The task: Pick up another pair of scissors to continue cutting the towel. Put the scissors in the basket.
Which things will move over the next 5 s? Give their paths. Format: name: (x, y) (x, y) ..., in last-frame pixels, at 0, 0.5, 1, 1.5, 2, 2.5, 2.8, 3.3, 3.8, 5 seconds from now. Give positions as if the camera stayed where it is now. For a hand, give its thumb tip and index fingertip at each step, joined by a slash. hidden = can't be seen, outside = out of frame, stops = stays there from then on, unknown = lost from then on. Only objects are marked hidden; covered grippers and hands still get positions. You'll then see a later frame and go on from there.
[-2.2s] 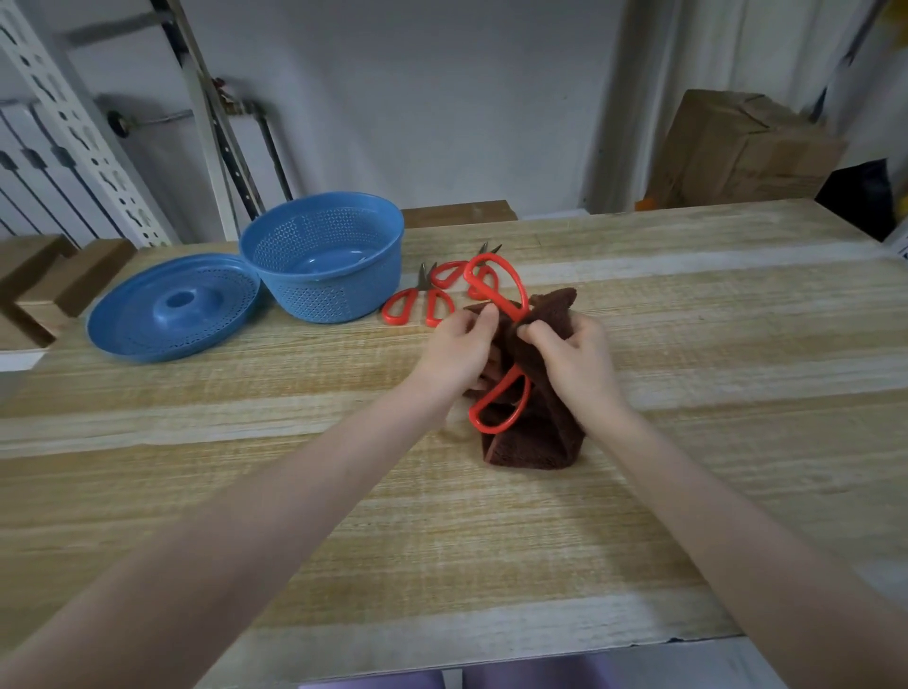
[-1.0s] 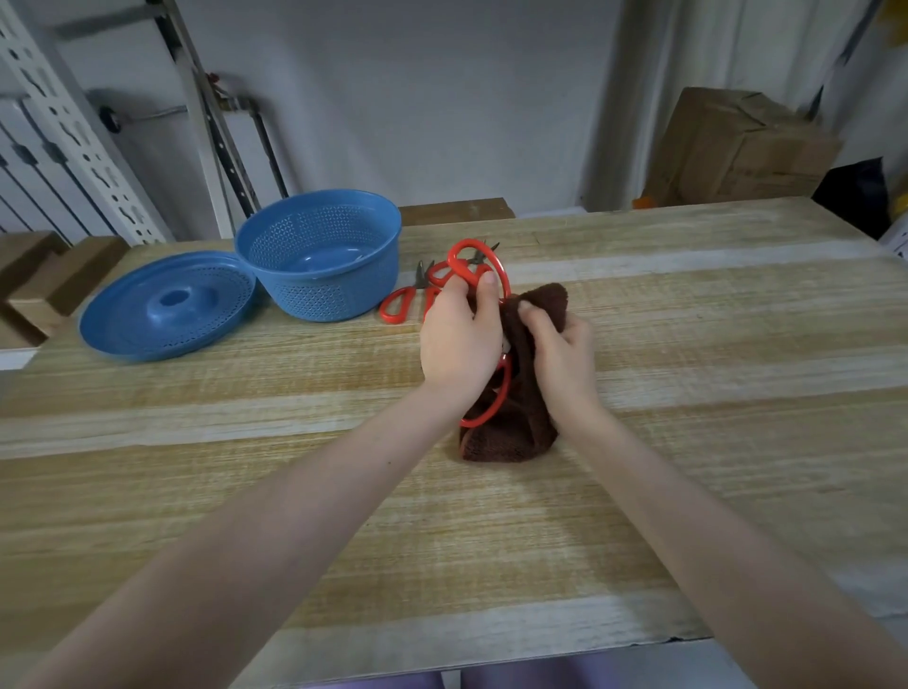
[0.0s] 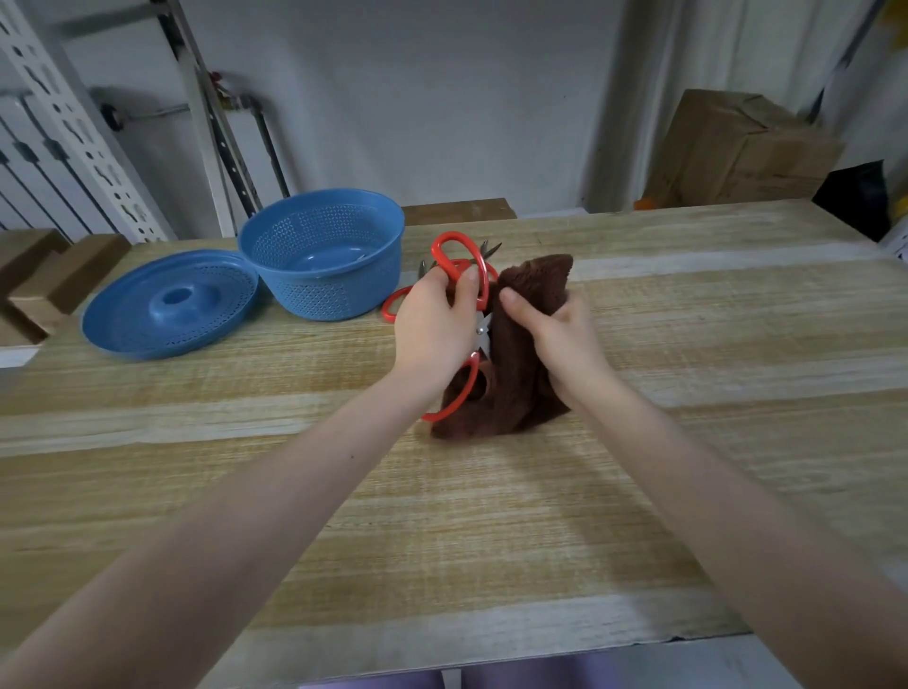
red-handled scissors: (477, 328) (451, 301) (453, 312) (442, 313) (467, 327) (418, 288) (405, 271) (403, 227) (413, 199) (339, 262)
red-handled scissors: (402, 297) (402, 297) (402, 297) (402, 297) (402, 297) (402, 297) (402, 297) (402, 297) (402, 297) (407, 269)
brown towel: (512, 358) (491, 369) (505, 380) (504, 387) (502, 367) (523, 358) (509, 360) stops
left hand: (471, 264)/(471, 301) (435, 248)/(441, 286) (425, 246)/(440, 282) (414, 252)/(427, 293) (460, 265)/(465, 297) (388, 232)/(404, 256) (369, 227)/(378, 241) (341, 237)/(338, 229) (372, 222)/(390, 231) (307, 225)/(305, 237)
right hand: (500, 293)/(498, 291) (488, 298)/(457, 313) (482, 324)/(477, 326) (486, 332)/(487, 339) (486, 291)/(475, 301) (519, 298)/(542, 301) (475, 263)/(492, 268) (446, 260)/(439, 282) (439, 224)/(432, 240) (439, 307)/(451, 303)

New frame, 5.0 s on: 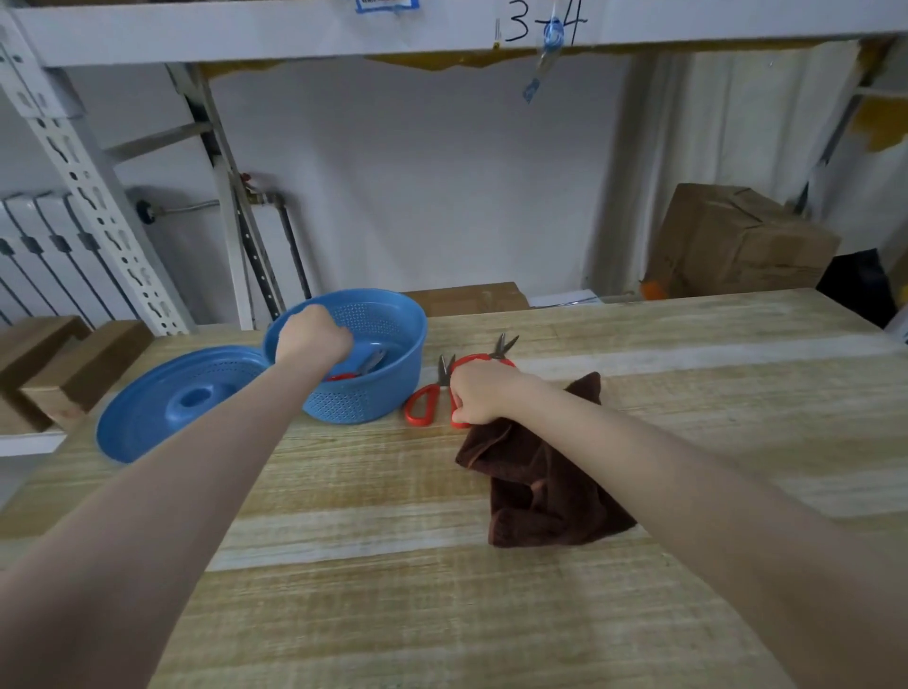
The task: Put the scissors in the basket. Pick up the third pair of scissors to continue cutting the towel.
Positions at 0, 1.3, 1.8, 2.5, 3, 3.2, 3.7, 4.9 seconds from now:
red-handled scissors: (441, 396) (472, 411) (488, 433) (497, 493) (484, 489) (473, 479) (466, 412) (528, 425)
brown towel: (543, 473) (543, 473) (549, 475) (582, 422) (538, 461) (548, 422) (577, 461) (529, 479)
left hand: (331, 331)/(330, 344) (416, 410)/(418, 427) (428, 412)/(432, 411) (458, 441)/(468, 440) (450, 439)/(461, 435) (437, 429)/(447, 429) (415, 386)/(419, 386) (480, 408)/(476, 395)
right hand: (461, 411)/(476, 410) (501, 448)/(511, 430) (547, 447)/(590, 456) (615, 367)/(606, 380) (495, 477)/(513, 424) (580, 382)/(581, 390) (568, 454)/(599, 366) (539, 410)/(506, 415)

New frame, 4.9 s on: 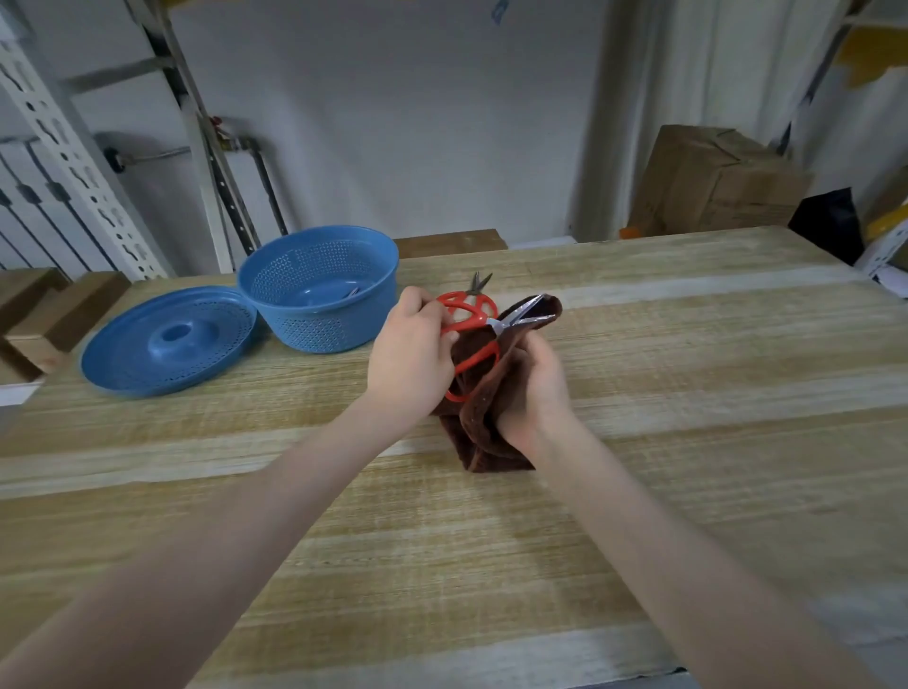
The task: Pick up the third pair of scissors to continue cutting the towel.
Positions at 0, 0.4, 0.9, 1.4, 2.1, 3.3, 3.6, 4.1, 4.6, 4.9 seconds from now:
red-handled scissors: (485, 332) (488, 332) (479, 321) (467, 309) (469, 314) (479, 315) (474, 311) (476, 316) (446, 305) (460, 303)
brown towel: (491, 389) (489, 385) (481, 380) (468, 378) (473, 383) (487, 385) (483, 384) (483, 386) (492, 390) (481, 388)
left hand: (445, 325)/(442, 315) (462, 328)/(452, 326) (448, 321)/(440, 312) (436, 298)/(456, 326) (452, 274)/(468, 306) (463, 298)/(488, 324) (454, 294)/(478, 326) (454, 300)/(477, 331) (421, 283)/(442, 316) (434, 282)/(460, 325)
right hand: (501, 326)/(470, 331) (494, 334)/(478, 336) (494, 320)/(478, 324) (483, 327)/(467, 321) (497, 315)/(492, 335) (498, 318)/(477, 321) (495, 316)/(474, 316) (492, 315)/(470, 318) (537, 336)/(510, 329) (518, 338)/(485, 324)

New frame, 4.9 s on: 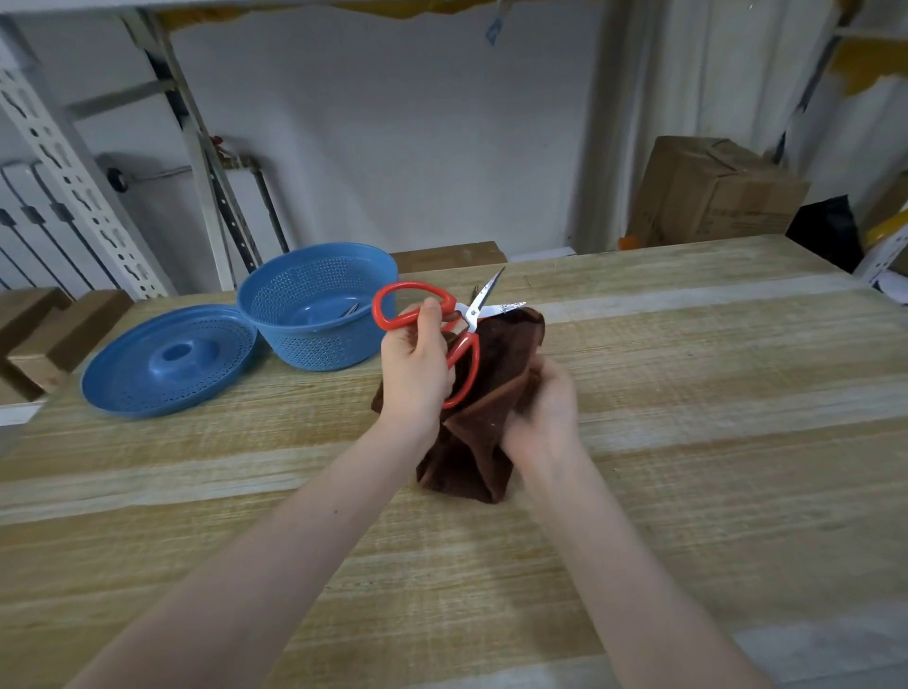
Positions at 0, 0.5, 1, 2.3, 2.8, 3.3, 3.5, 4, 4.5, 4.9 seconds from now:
red-handled scissors: (458, 322) (474, 330) (452, 324) (458, 339) (457, 346) (457, 344) (463, 341) (457, 327) (463, 334) (469, 334)
brown towel: (481, 405) (480, 402) (462, 406) (465, 415) (465, 417) (467, 418) (470, 413) (465, 413) (470, 411) (478, 412)
left hand: (432, 301)/(458, 344) (456, 314)/(486, 343) (436, 308)/(450, 352) (446, 314)/(461, 357) (431, 307)/(438, 362) (473, 338)/(446, 378) (476, 339)/(465, 383) (452, 309)/(455, 367) (475, 356)/(472, 382) (479, 354)/(478, 381)
right hand: (518, 355)/(484, 341) (489, 330)/(465, 328) (463, 343)/(448, 340) (479, 349)/(473, 357) (484, 348)/(474, 354) (489, 350)/(483, 368) (495, 342)/(491, 358) (485, 340)/(478, 356) (510, 326)/(499, 356) (517, 323)/(495, 338)

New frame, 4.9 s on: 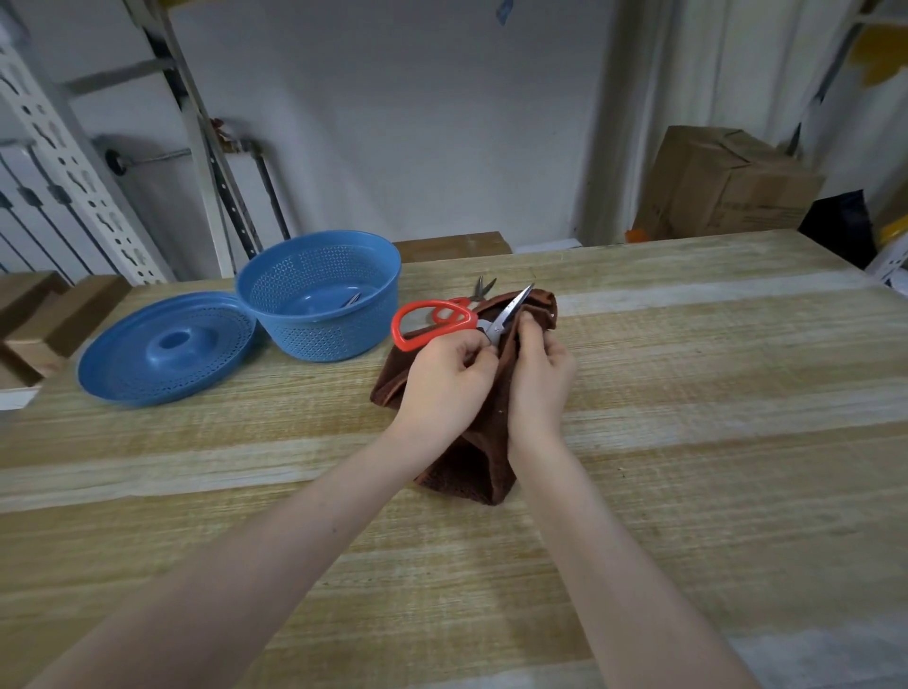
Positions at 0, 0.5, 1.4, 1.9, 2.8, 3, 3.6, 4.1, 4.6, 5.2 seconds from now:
red-handled scissors: (474, 327) (487, 339) (457, 346) (459, 343) (436, 328) (453, 334) (477, 343) (483, 340) (480, 339) (492, 341)
brown towel: (482, 408) (484, 410) (475, 426) (478, 426) (521, 420) (516, 422) (495, 432) stops
left hand: (485, 348)/(483, 376) (456, 339)/(476, 364) (393, 322)/(408, 332) (480, 354)/(481, 374) (433, 352)/(437, 349) (444, 361)/(447, 351) (463, 370)/(469, 361) (472, 365)/(478, 354) (472, 364)/(477, 358) (478, 370)/(483, 359)
right hand: (524, 316)/(501, 331) (520, 324)/(511, 345) (475, 360)/(473, 378) (484, 367)/(480, 364) (569, 345)/(553, 354) (543, 362)/(526, 369) (477, 368)/(474, 389) (483, 367)/(477, 382) (490, 354)/(492, 386) (487, 366)/(479, 366)

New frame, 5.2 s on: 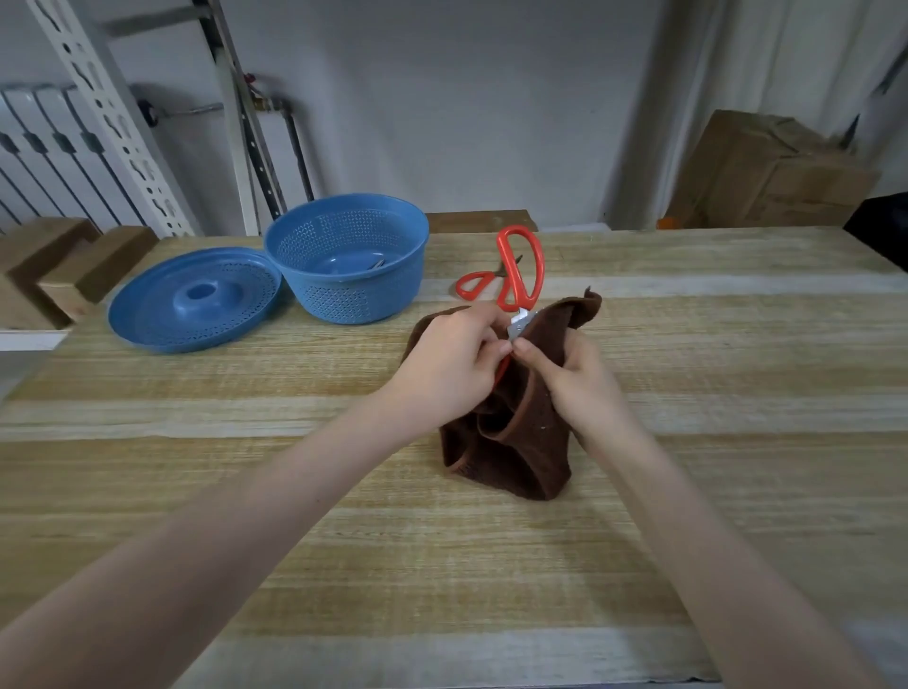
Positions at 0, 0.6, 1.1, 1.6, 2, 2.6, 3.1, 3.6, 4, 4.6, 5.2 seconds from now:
red-handled scissors: (519, 313) (503, 316) (513, 311) (520, 306) (511, 301) (502, 332) (499, 330) (495, 314) (495, 319) (492, 331) (495, 349)
left hand: (503, 341)/(508, 330) (486, 339)/(493, 332) (488, 349)/(505, 349) (496, 343)/(510, 338) (493, 333)/(503, 321) (490, 368)/(509, 326) (489, 357)/(505, 318) (487, 345)/(498, 299) (485, 359)/(506, 319) (485, 359)/(499, 322) (493, 369)/(502, 337)
right hand: (512, 337)/(504, 337) (559, 323)/(534, 337) (516, 340)/(503, 338) (518, 339)/(503, 330) (511, 325)/(501, 324) (501, 352)/(496, 342) (509, 346)/(501, 350) (551, 307)/(514, 328) (502, 355)/(491, 352) (501, 361)/(492, 353) (507, 368)/(498, 372)

